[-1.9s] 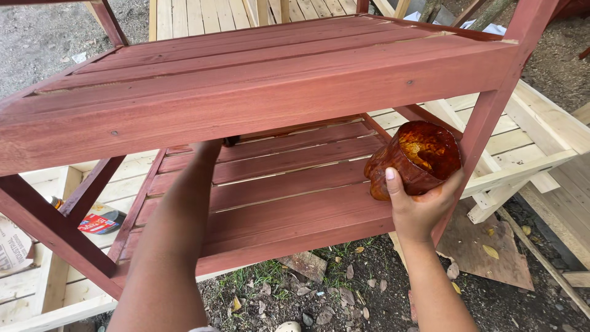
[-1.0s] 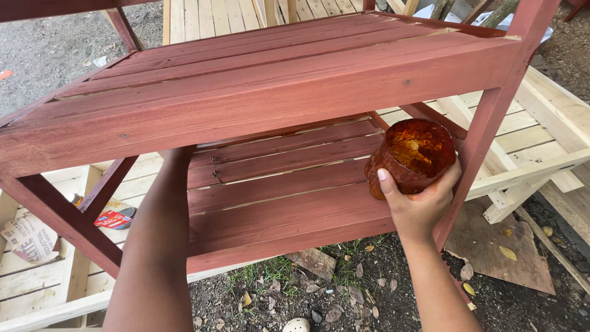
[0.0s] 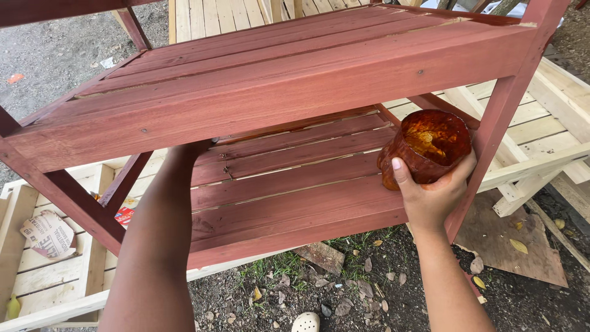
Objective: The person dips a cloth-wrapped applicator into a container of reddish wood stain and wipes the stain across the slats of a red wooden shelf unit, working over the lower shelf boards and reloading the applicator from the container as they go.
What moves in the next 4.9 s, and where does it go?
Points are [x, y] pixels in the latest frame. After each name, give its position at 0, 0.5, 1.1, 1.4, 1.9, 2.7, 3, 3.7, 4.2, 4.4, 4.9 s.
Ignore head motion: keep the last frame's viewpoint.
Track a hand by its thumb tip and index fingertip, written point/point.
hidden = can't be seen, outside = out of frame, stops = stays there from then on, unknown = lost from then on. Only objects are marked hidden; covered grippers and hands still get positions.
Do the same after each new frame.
cloth-wrapped applicator: hidden hidden hidden [360, 118] [297, 132] hidden hidden hidden hidden hidden hidden
left hand: [210, 110]/[200, 103] [218, 105]/[208, 98] [338, 90]/[329, 80] [361, 88]/[353, 79] [281, 93]/[274, 86] [302, 108]/[295, 101] [221, 120]/[214, 117] [345, 97]/[337, 94] [365, 100]/[357, 98] [309, 107]/[303, 106] [217, 121]/[211, 123]
right hand: [394, 160]/[453, 142] [396, 160]/[456, 141] [396, 163]/[465, 144] [397, 167]/[464, 149] [398, 163]/[466, 147] [395, 162]/[464, 143] [394, 158]/[463, 140] [392, 167]/[460, 149] [396, 168]/[463, 150] [397, 166]/[463, 148] [396, 162]/[462, 144]

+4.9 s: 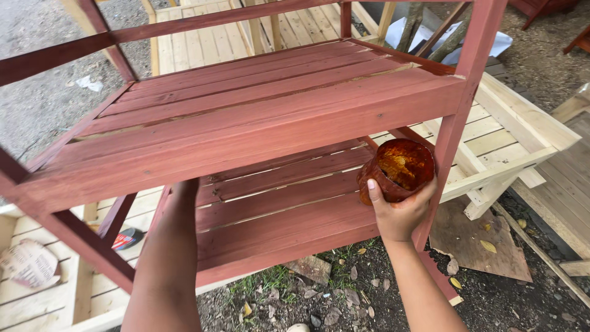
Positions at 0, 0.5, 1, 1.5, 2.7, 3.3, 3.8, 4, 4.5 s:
stain-coated plastic container: [399, 172] [377, 163] [376, 228] [400, 251] [375, 244] [399, 229] [408, 211] [405, 190] [384, 174]
cloth-wrapped applicator: hidden [282, 220] [295, 249] [403, 255] [394, 258] [321, 215] [231, 200] [229, 174] [259, 151]
left hand: [203, 143]/[197, 144] [277, 233]/[282, 217] [315, 254]/[293, 240] [393, 266]/[397, 243] [381, 267]/[381, 253] [323, 210]/[310, 214] [222, 201]/[228, 197] [228, 168]/[227, 169] [263, 144]/[254, 148]
right hand: [370, 182]/[426, 165] [352, 184]/[404, 149] [351, 256]/[403, 205] [359, 281]/[401, 212] [355, 286]/[380, 226] [370, 255]/[403, 209] [383, 237]/[425, 196] [379, 213]/[425, 179] [360, 190]/[410, 164]

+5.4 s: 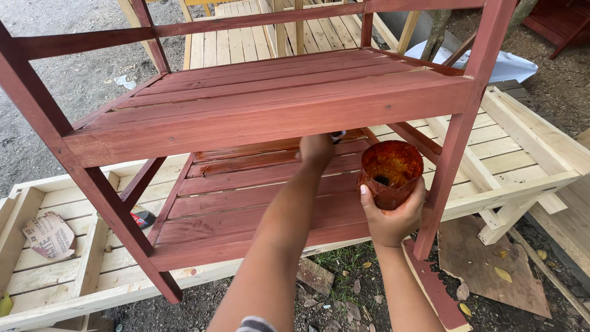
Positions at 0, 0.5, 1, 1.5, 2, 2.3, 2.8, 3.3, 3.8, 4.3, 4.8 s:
cloth-wrapped applicator: [336, 137] [243, 152] [239, 155] [306, 148] hidden hidden hidden hidden hidden hidden hidden
left hand: [327, 138]/[326, 130] [243, 151]/[236, 152] [234, 158]/[231, 155] [293, 147]/[286, 142] [221, 136]/[213, 125] unknown
right hand: [362, 186]/[417, 172] [364, 184]/[418, 170] [366, 184]/[420, 171] [367, 185]/[419, 171] [367, 186]/[421, 174] [365, 189]/[417, 175] [365, 192]/[418, 177] [367, 196]/[424, 184] [370, 191]/[425, 180] stops

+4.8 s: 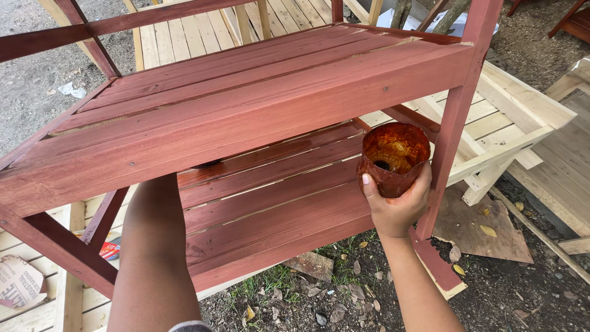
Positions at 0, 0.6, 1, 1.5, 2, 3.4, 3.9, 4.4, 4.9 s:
stain-coated plastic container: [394, 159] [396, 157] [403, 162] [416, 175] [408, 178] [401, 159] [403, 160] [399, 161] [397, 166]
cloth-wrapped applicator: hidden hidden hidden [262, 149] [331, 135] [180, 170] [173, 174] [233, 157] [312, 138]
right hand: [364, 175]/[420, 155] [365, 173]/[424, 155] [373, 183]/[428, 159] [386, 197]/[443, 170] [381, 201]/[433, 175] [373, 180]/[428, 158] [374, 182]/[431, 161] [373, 184]/[428, 162] [371, 189]/[429, 166]

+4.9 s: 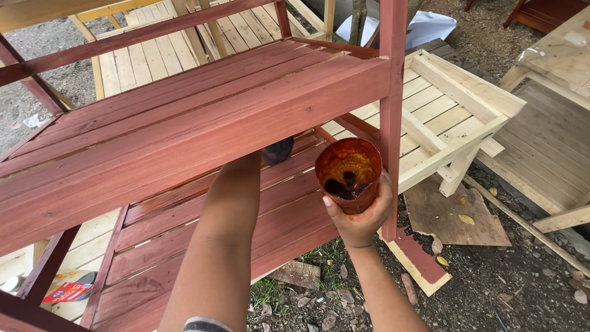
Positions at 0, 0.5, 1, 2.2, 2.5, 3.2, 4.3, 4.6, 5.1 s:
stain-coated plastic container: [348, 174] [348, 172] [353, 172] [366, 181] [360, 179] [362, 179] [354, 170] [351, 172] [372, 232]
cloth-wrapped applicator: [277, 150] [226, 170] [313, 138] [268, 157] [211, 178] [287, 153] [159, 203] [193, 221] [340, 225]
left hand: [270, 107]/[258, 93] [208, 139]/[202, 129] [312, 124]/[305, 112] [260, 121]/[256, 119] [194, 146]/[197, 148] [279, 119]/[275, 116] [174, 195]/[159, 199] [203, 217]/[193, 223] [356, 240]/[341, 220]
right hand: [327, 200]/[379, 172] [327, 194]/[377, 168] [329, 195]/[381, 172] [347, 210]/[395, 179] [343, 206]/[387, 176] [343, 208]/[390, 180] [336, 193]/[381, 164] [335, 197]/[368, 157] [362, 266]/[377, 204]

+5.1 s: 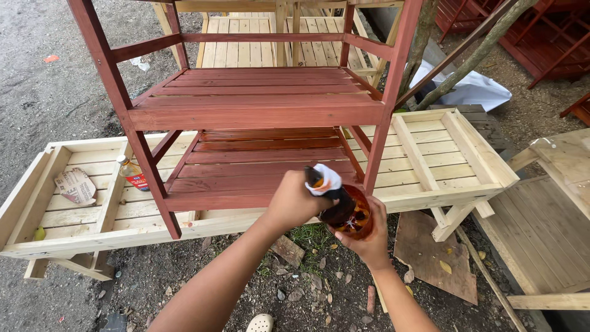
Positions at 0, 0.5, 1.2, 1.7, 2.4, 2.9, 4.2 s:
stain-coated plastic container: [350, 214] [372, 245] [357, 221] [343, 219] [337, 219] [336, 217] [346, 215]
cloth-wrapped applicator: [329, 191] [386, 228] [382, 253] [279, 187] [275, 156] [240, 148] [344, 155]
left hand: [335, 201]/[331, 189] [376, 236]/[377, 228] [367, 252]/[373, 243] [276, 182]/[273, 180] [274, 147]/[269, 150] [240, 145]/[237, 143] [345, 161]/[345, 140]
right hand: [336, 232]/[361, 198] [349, 257]/[367, 228] [347, 252]/[366, 227] [329, 237]/[350, 207] [320, 233]/[347, 212] [322, 231]/[347, 209] [335, 229]/[354, 206]

